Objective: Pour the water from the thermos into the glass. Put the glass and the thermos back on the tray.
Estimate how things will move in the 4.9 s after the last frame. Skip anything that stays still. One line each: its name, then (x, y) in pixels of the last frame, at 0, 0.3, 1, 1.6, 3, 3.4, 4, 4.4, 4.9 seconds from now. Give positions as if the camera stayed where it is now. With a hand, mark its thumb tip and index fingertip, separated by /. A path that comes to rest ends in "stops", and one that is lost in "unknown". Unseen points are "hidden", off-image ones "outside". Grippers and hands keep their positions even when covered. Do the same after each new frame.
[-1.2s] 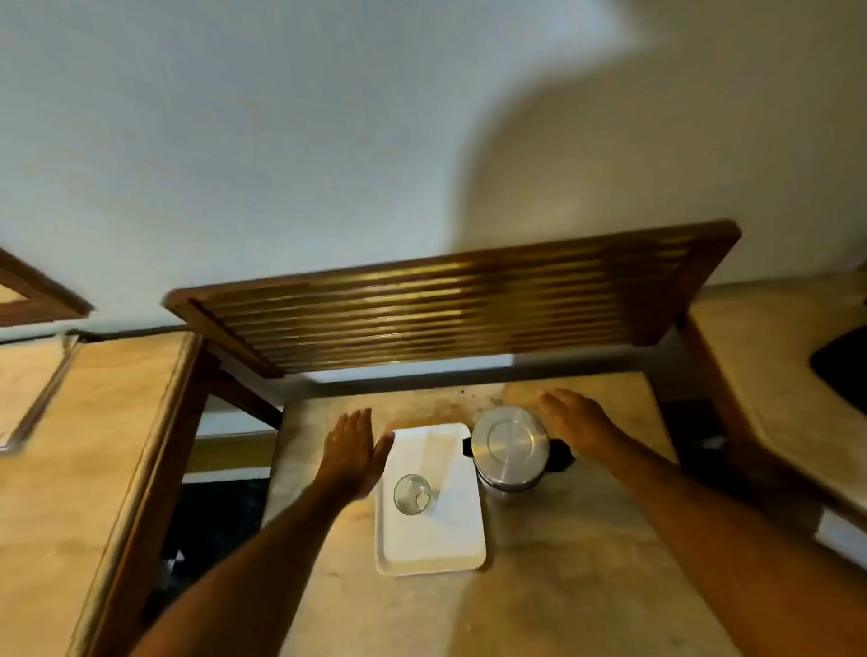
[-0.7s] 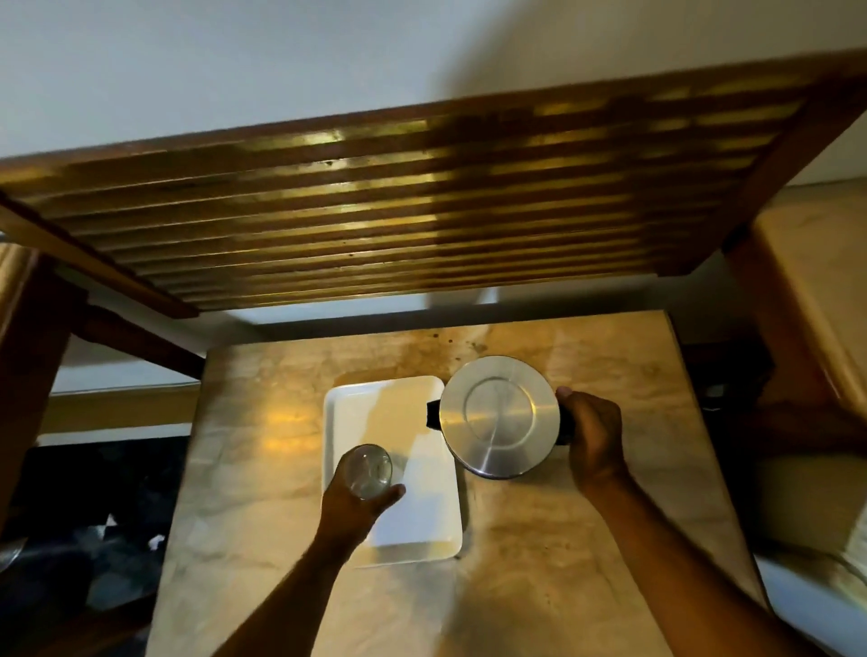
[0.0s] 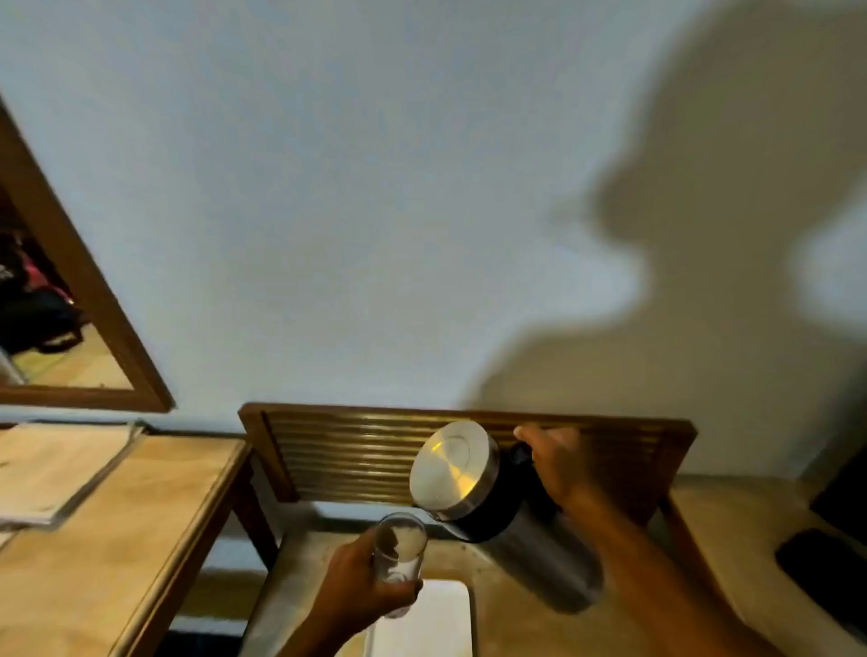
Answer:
clear drinking glass: (400, 561) (384, 475) (388, 424) (403, 408) (412, 392) (418, 394) (408, 384) (421, 453) (415, 591)
steel thermos with dark blue handle: (505, 519) (527, 423) (501, 297) (516, 242) (529, 222) (541, 242) (548, 332) (522, 472) (513, 564)
left hand: (420, 593)/(405, 552) (422, 506)/(403, 460) (429, 435)/(409, 392) (440, 422)/(418, 389) (446, 408)/(427, 360) (449, 410)/(431, 358) (442, 400)/(428, 358) (448, 484)/(443, 434) (434, 627)/(418, 581)
right hand: (519, 427)/(526, 464) (488, 313)/(521, 347) (407, 213)/(474, 227) (411, 168)/(475, 183) (416, 168)/(480, 177) (435, 177)/(497, 186) (535, 215)/(579, 261) (595, 412)/(604, 442) (575, 570)/(575, 586)

